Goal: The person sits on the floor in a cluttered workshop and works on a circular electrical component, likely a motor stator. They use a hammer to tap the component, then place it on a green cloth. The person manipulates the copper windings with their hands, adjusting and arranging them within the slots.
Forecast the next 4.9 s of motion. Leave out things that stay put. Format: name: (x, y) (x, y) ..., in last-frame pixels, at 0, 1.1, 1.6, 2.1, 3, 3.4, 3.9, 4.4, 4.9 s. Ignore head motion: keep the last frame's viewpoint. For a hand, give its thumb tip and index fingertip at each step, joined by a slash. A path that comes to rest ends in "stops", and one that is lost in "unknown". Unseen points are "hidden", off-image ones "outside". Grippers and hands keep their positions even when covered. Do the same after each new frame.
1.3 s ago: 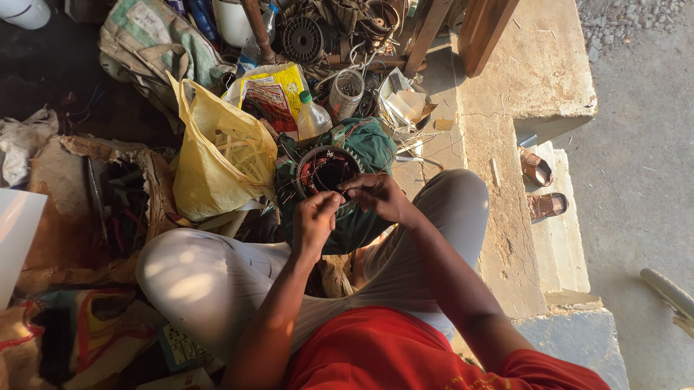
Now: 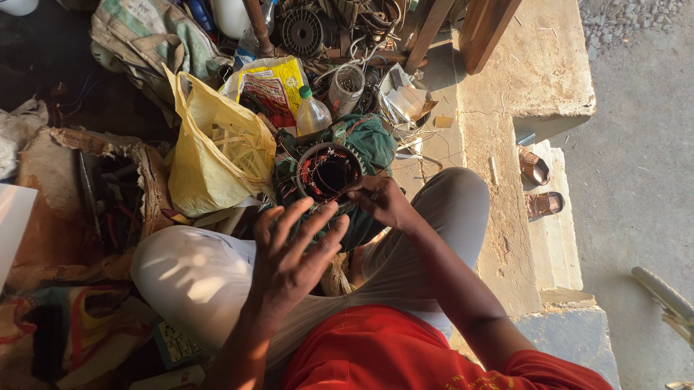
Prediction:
left hand: (332, 237)/(337, 213) (288, 211)/(279, 211) (305, 217)/(297, 217) (289, 202)/(304, 211) (209, 252)/(267, 224) (356, 196)/(354, 177) (363, 187)/(351, 185) (364, 217)/(358, 209) (362, 201)/(351, 185)
right hand: (351, 195)/(347, 191) (348, 190)/(346, 184) (350, 224)/(351, 218) (352, 192)/(351, 184) (385, 192)/(388, 187) (405, 178)/(405, 173) (407, 186)/(411, 179) (426, 149)/(430, 144) (364, 211)/(366, 193)

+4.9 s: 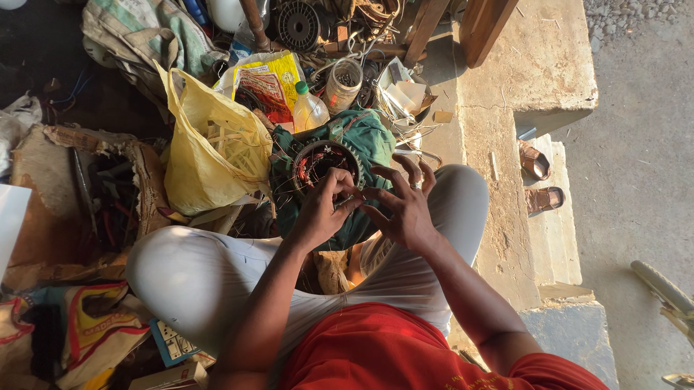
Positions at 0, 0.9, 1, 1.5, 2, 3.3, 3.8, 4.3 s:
round motor stator with copper windings: (326, 167) (326, 167) (326, 167) (326, 167) (326, 167) (319, 167) (321, 169) (321, 185)
left hand: (360, 203)/(350, 187) (346, 172)/(334, 170) (347, 171)/(335, 168) (337, 162)/(321, 156) (329, 226)/(298, 218) (332, 211)/(302, 170) (347, 166)/(320, 119) (320, 149)/(306, 82)
right hand: (362, 213)/(364, 194) (461, 183)/(482, 182) (396, 222)/(405, 220) (385, 186)/(376, 175) (386, 178)/(384, 182) (357, 139)/(345, 134) (326, 192)/(326, 144) (305, 184)/(322, 160)

